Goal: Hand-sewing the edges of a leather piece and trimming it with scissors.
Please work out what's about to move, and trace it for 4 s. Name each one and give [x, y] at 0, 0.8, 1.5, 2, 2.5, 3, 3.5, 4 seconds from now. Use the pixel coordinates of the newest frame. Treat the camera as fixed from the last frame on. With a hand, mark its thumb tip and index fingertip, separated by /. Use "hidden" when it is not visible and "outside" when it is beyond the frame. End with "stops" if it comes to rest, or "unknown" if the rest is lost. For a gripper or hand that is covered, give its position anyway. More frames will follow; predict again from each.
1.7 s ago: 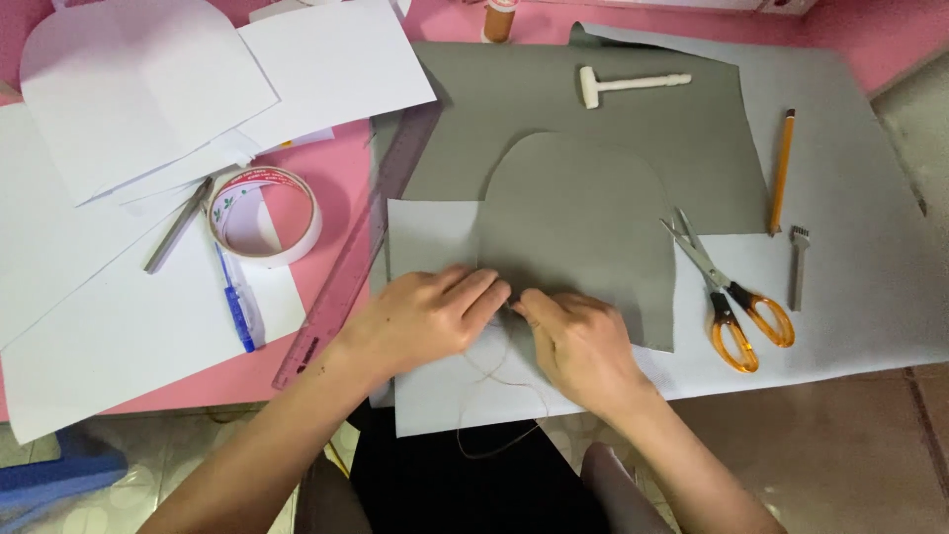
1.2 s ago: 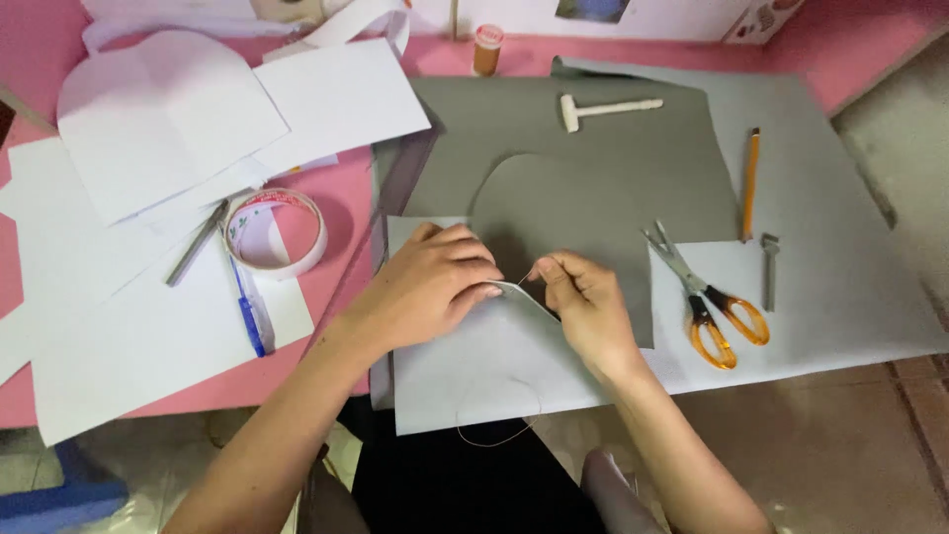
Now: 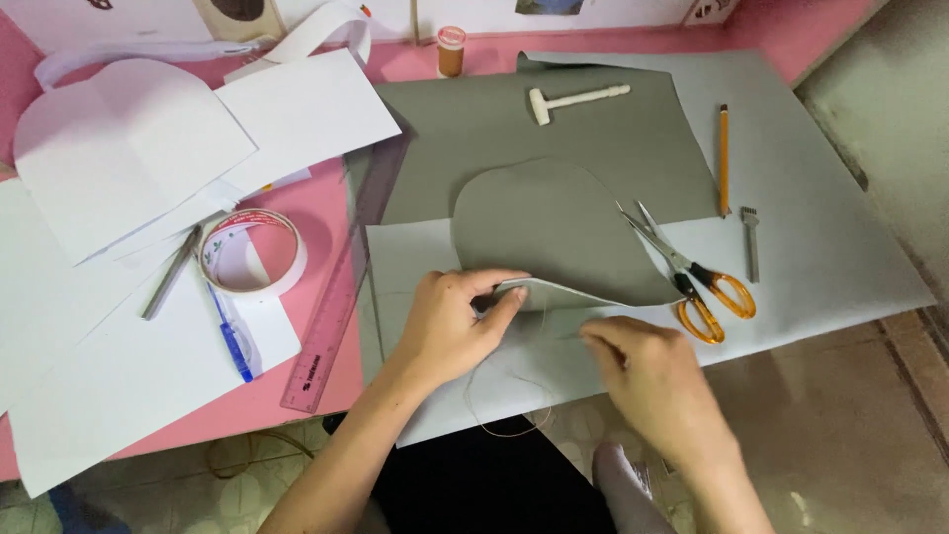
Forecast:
sewing needle with thread: [537, 344] [541, 310] [541, 310] [542, 308] [540, 310] [526, 356] [531, 368] [531, 368]
left hand: [520, 291]/[527, 280] [513, 301]/[523, 285] [511, 301]/[520, 289] [517, 301]/[535, 289] [517, 306]/[540, 307] [525, 305]/[533, 314] [505, 318]/[522, 327] [539, 323]/[541, 324]
right hand: [600, 344]/[587, 342] [551, 327]/[525, 317] [550, 325]/[524, 318] [553, 326]/[530, 320] [550, 317]/[528, 321] [548, 324]/[544, 318] [702, 295]/[708, 298] [697, 309]/[722, 296]

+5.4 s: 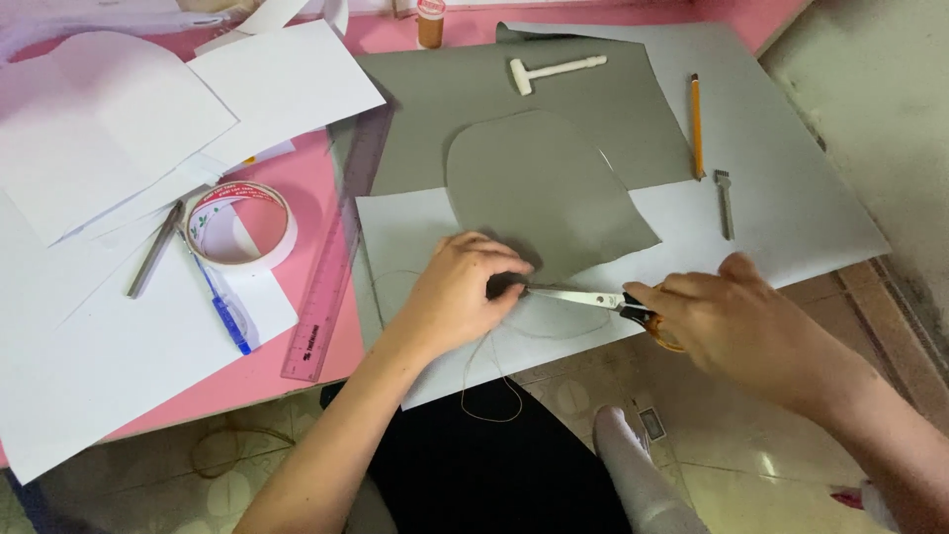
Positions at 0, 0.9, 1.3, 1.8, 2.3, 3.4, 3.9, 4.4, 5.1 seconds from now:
orange-handled scissors: [623, 304] [609, 346] [623, 323] [628, 320] [680, 224] [692, 239] stops
sewing needle with thread: [500, 338] [508, 327] [518, 328] [514, 338] [523, 328] [481, 358] [461, 308] [479, 333] hidden
left hand: [520, 283]/[533, 269] [532, 291]/[531, 280] [534, 297]/[531, 272] [536, 293]/[545, 284] [526, 266]/[523, 275] [377, 113]/[367, 126] [477, 238]/[463, 245] [516, 276]/[493, 265] [515, 266]/[497, 250]
right hand: [658, 327]/[633, 291] [628, 369]/[589, 350] [650, 365]/[631, 314] [662, 352]/[637, 295] [696, 245]/[657, 224] [540, 250]/[522, 244] [538, 253]/[521, 242] [539, 253]/[523, 245] [538, 268]/[523, 261]

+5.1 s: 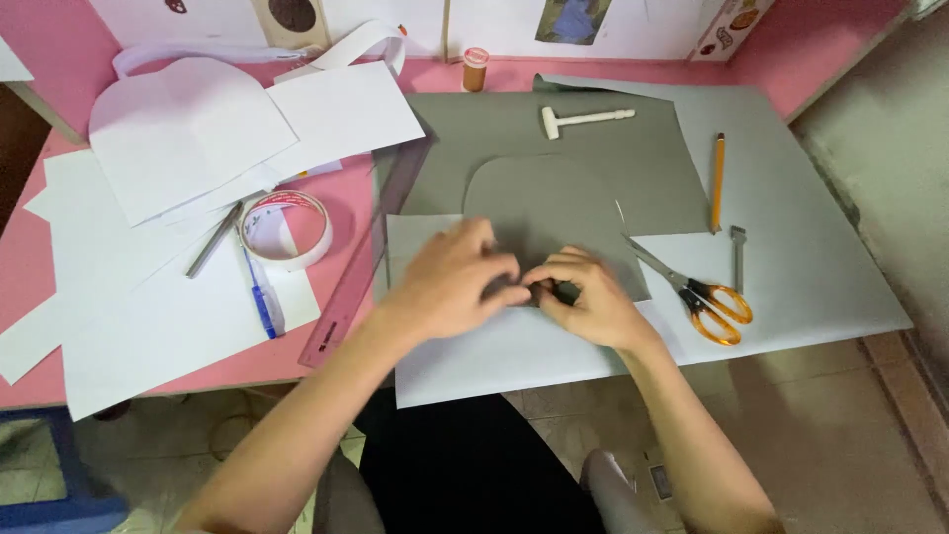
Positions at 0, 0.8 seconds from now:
left hand: [516, 291]/[503, 275] [518, 296]/[502, 300]

